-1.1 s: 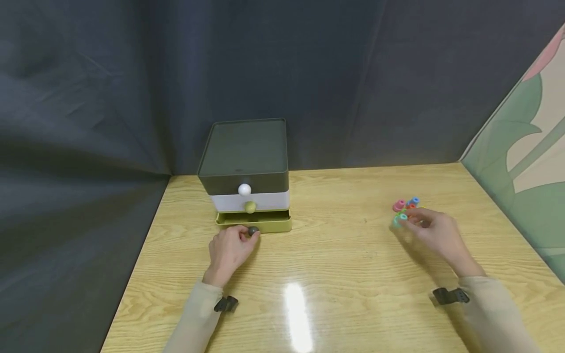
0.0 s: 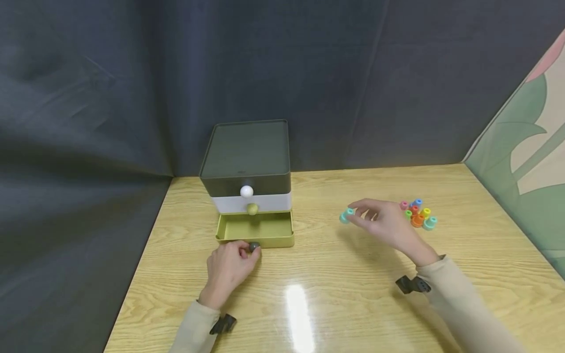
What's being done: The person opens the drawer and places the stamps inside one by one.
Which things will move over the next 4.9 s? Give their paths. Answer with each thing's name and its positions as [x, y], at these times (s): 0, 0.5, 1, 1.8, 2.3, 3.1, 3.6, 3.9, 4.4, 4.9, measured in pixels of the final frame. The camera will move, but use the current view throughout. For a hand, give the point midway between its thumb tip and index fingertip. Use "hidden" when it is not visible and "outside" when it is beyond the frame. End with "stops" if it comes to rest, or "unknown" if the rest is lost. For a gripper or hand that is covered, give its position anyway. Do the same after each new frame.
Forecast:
teal stamp: [346, 216] [322, 215] [291, 217] [265, 221] [256, 227] [252, 232] stops
left hand: [262, 251] [261, 257] [223, 226] stops
right hand: [354, 214] [329, 215] [299, 215] [271, 220] [262, 226] [257, 231] [255, 232] [255, 232] [261, 229] [280, 227]

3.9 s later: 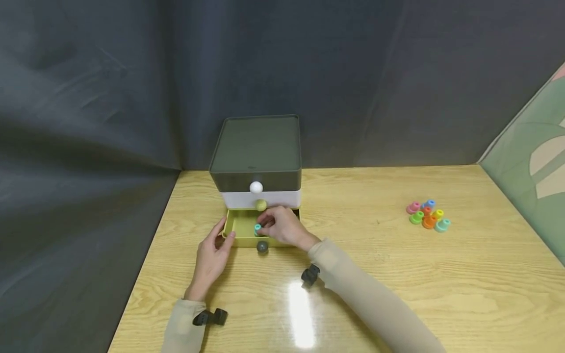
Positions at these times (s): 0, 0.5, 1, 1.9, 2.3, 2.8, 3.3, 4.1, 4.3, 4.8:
right hand: [263, 229] [269, 227] [289, 225] [346, 217] [373, 212] [408, 210] [434, 207] [454, 218] stops

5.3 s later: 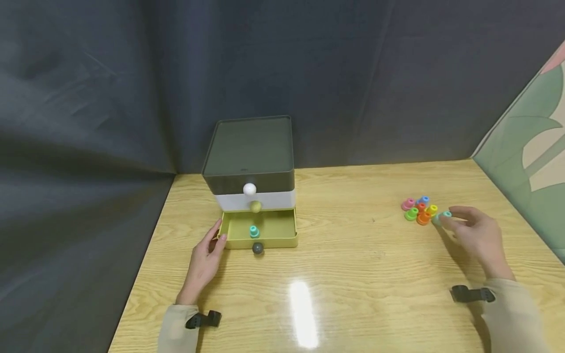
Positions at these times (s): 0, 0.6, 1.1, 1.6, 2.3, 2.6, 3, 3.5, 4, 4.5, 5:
teal stamp: [442, 217] [442, 207] [413, 207] [382, 208] [343, 217] [326, 218] [313, 222] [294, 220] [278, 222] [269, 227] [267, 230]
right hand: [452, 214] [450, 205] [421, 204] [389, 206] [350, 215] [334, 215] [320, 219] [300, 219] [284, 221] [274, 226] [272, 229]

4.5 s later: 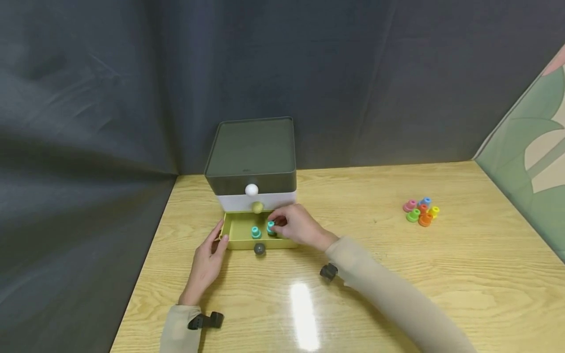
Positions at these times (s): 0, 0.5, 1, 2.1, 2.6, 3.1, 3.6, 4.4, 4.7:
right hand: [275, 226] [274, 230] [274, 230] [299, 221] [322, 215] [349, 213] [385, 212] [442, 213] [440, 216]

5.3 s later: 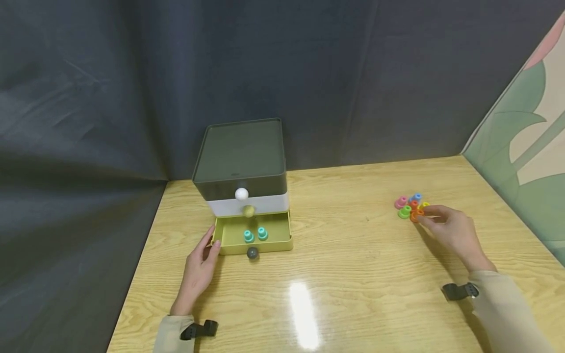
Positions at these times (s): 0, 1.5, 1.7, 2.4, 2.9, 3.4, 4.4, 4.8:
orange stamp: [417, 215] [418, 215] [421, 213] [400, 208] [363, 214] [331, 219] [292, 222] [282, 223]
right hand: [426, 214] [430, 214] [432, 212] [411, 208] [373, 213] [342, 219] [300, 222] [290, 223]

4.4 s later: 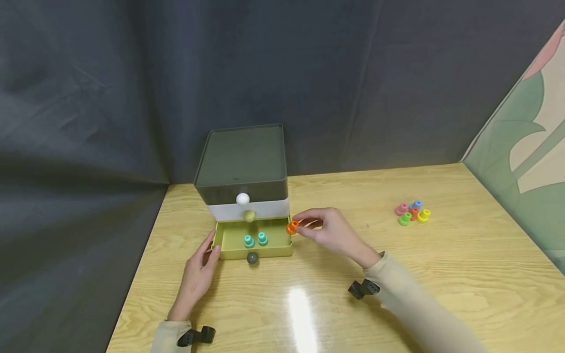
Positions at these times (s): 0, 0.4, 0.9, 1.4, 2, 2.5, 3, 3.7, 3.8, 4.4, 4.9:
yellow-green drawer with black knob: [255, 251] [255, 251] [255, 251] [255, 251] [255, 251] [255, 251] [255, 251] [255, 251] [255, 251] [256, 250] [255, 237]
orange stamp: [292, 227] [283, 228] [279, 231] [277, 234] stops
right hand: [301, 226] [291, 228] [286, 230] [283, 231] [280, 234] [279, 237] [279, 236] [332, 223] [342, 224] [397, 229] [413, 231]

